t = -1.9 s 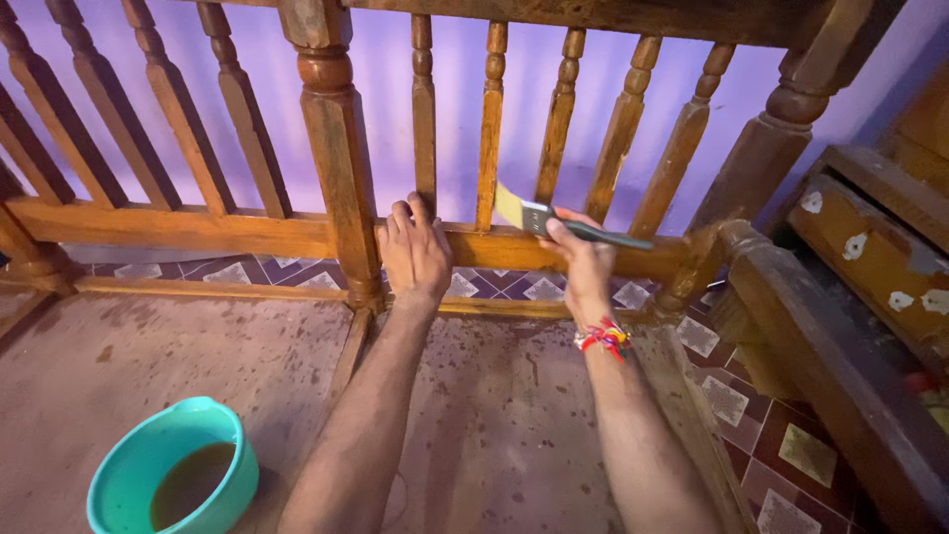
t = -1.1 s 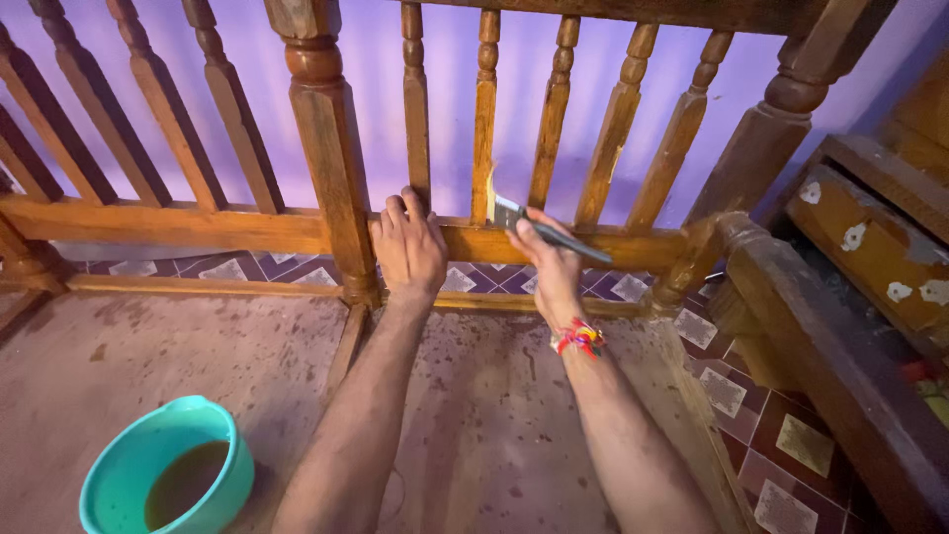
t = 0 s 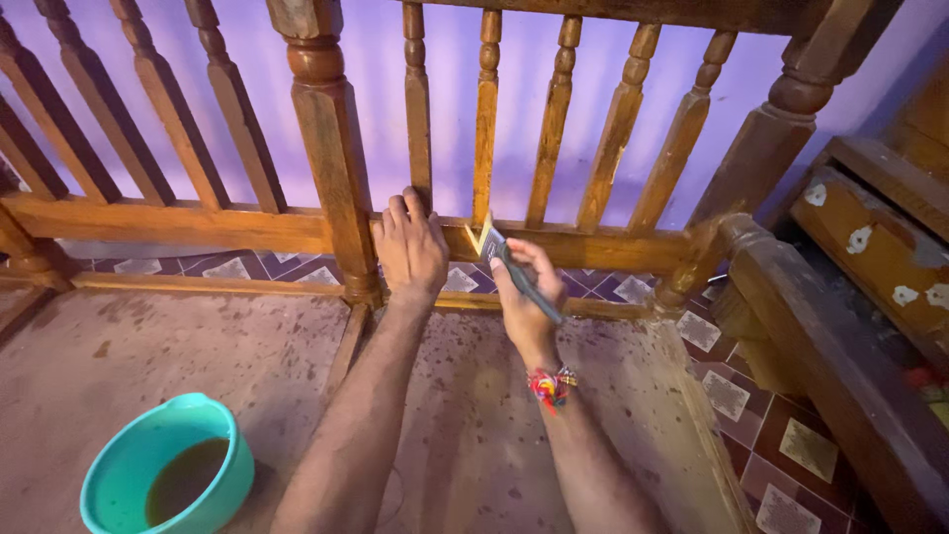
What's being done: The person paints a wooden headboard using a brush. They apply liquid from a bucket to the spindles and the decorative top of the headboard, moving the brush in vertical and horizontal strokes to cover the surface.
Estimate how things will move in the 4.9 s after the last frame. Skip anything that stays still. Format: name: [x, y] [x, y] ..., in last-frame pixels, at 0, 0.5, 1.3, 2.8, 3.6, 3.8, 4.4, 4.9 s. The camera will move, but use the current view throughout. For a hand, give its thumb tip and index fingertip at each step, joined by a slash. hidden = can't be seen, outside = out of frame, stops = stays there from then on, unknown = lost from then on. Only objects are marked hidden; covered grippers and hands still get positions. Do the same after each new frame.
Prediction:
paintbrush with dark handle: [507, 264] [488, 247] [438, 236] [431, 152] [426, 107] [434, 71] [414, 118] [415, 117]
left hand: [433, 215]/[406, 188] [431, 218]/[407, 186] [457, 218]/[449, 201] [467, 142]/[461, 113] [454, 110]/[454, 81] [479, 59]/[466, 20] [456, 112]/[447, 81] [461, 114]/[454, 77]
right hand: [498, 261]/[511, 241] [477, 248]/[484, 224] [469, 271]/[500, 229] [503, 267]/[520, 233] [501, 273]/[521, 235] [499, 272]/[524, 235] [519, 263]/[539, 228] [529, 263]/[552, 229]

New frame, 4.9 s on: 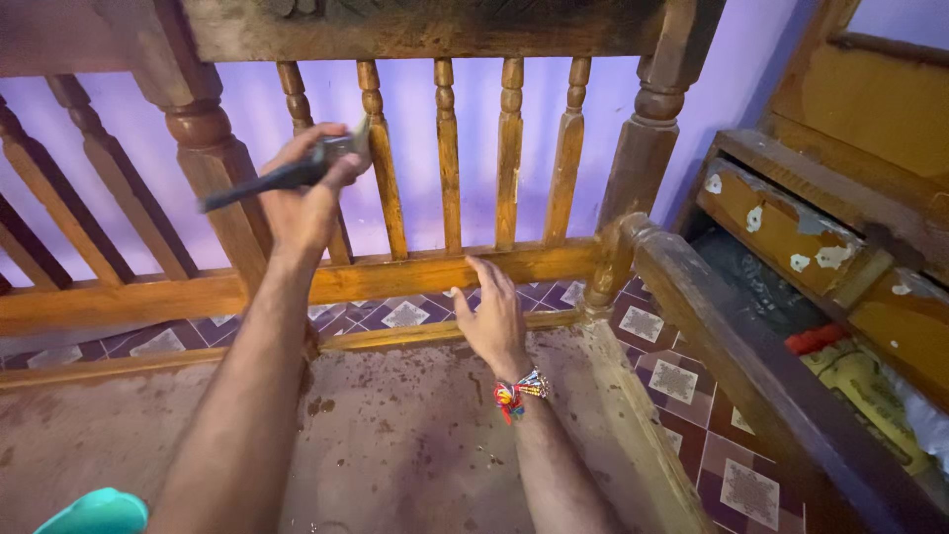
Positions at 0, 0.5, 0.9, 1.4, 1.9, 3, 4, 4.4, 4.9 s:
paintbrush with dark handle: [308, 169] [345, 187] [427, 191] [483, 235] [493, 257] [478, 264] [496, 119] [436, 176] outside
left hand: [354, 161]/[342, 127] [380, 166]/[363, 141] [444, 180]/[443, 158] [484, 236]/[496, 212] [479, 248]/[476, 235] [451, 252]/[448, 225] [409, 260]/[378, 221] [408, 260]/[382, 222] [409, 260]/[387, 221]
right hand: [455, 291]/[472, 255] [470, 286]/[486, 252] [497, 278]/[512, 245] [490, 282]/[503, 247] [494, 283]/[507, 249] [475, 267]/[477, 243] [511, 146]/[490, 98] [422, 174]/[420, 139] outside

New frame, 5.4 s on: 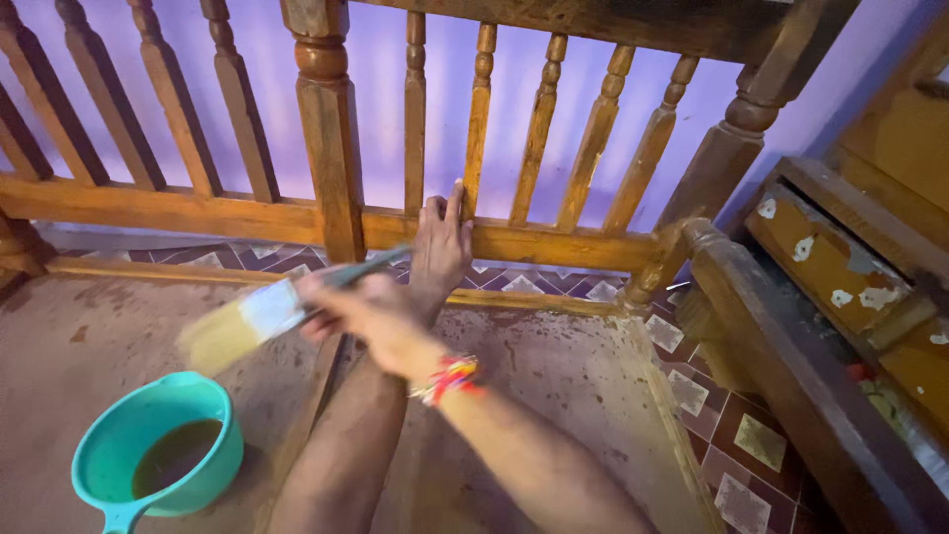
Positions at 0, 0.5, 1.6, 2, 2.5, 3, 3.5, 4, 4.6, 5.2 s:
paintbrush with dark handle: [297, 301] [623, 141] [641, 131] [585, 174] [595, 145] [644, 112] [661, 116] [605, 196] [593, 201] [641, 172]
right hand: [314, 286]/[304, 294] [624, 158]/[637, 139] [632, 134]/[640, 126] [585, 176]/[585, 166] [596, 156]/[589, 145] [639, 123]/[630, 115] [651, 118]/[659, 99] [596, 185]/[605, 182] [587, 211]/[595, 208] [626, 176]/[636, 177]

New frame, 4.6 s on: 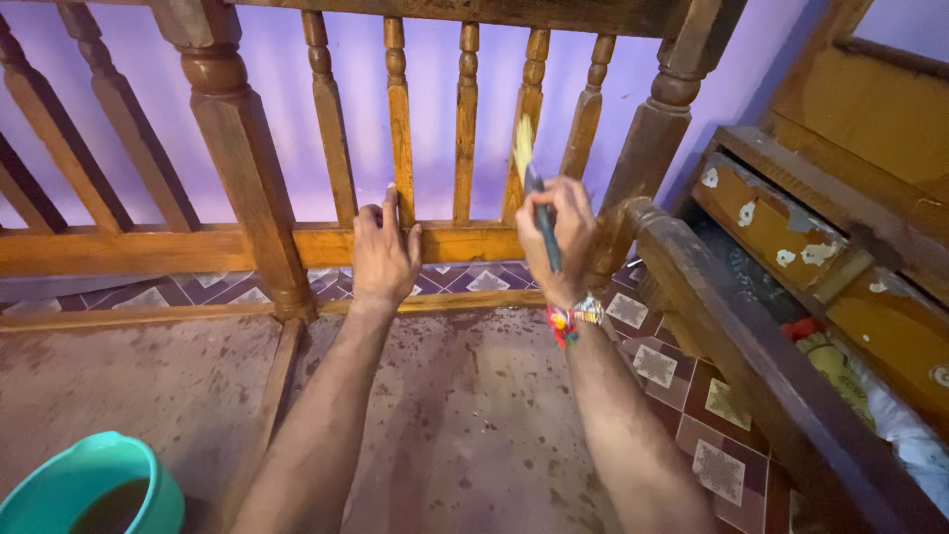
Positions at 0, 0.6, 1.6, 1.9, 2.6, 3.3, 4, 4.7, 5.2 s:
paintbrush with dark handle: [535, 190] [577, 156] [526, 218] [522, 246] [503, 247] [468, 206] [473, 173] [471, 224] [492, 137]
right hand: [530, 200]/[538, 197] [563, 161]/[573, 161] [522, 217]/[530, 218] [514, 244]/[521, 240] [504, 239]/[499, 230] [477, 213]/[473, 200] [483, 184]/[472, 162] [473, 221]/[472, 215] [489, 153]/[490, 145]

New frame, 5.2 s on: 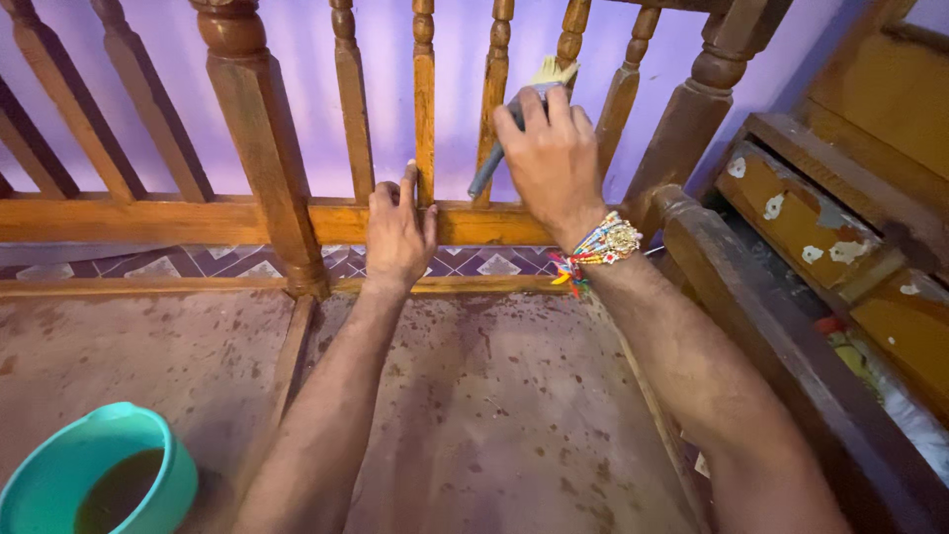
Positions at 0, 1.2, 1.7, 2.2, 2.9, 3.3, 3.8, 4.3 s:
paintbrush with dark handle: [519, 116] [551, 61] [498, 177] [513, 120] [524, 197] [533, 218] [575, 102] [553, 173]
right hand: [516, 132]/[517, 124] [557, 76]/[542, 45] [503, 163]/[499, 150] [521, 113]/[508, 92] [518, 199]/[515, 198] [527, 216]/[532, 213] [582, 111]/[587, 108] [554, 178]/[563, 175]

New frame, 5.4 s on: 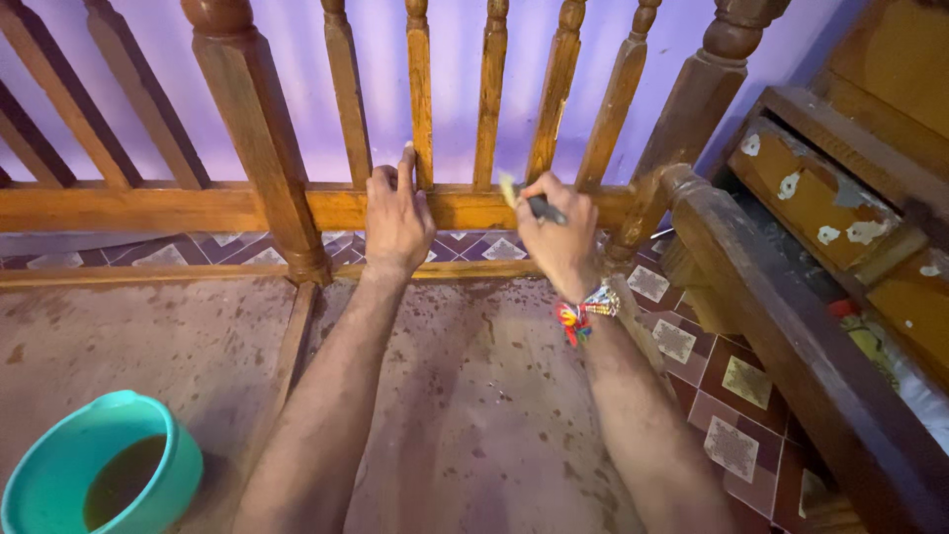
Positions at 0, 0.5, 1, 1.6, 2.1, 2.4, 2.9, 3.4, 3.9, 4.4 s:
paintbrush with dark handle: [531, 205] [523, 201] [601, 49] [570, 108] [638, 36] [579, 104] [602, 121] [541, 231] [133, 370] [140, 395]
right hand: [526, 201]/[528, 203] [519, 199]/[519, 180] [586, 60]/[593, 30] [569, 106]/[568, 83] [626, 44]/[649, 8] [573, 110]/[584, 80] [597, 119]/[608, 86] [531, 220]/[535, 200] [139, 408]/[113, 388] [133, 424]/[123, 407]

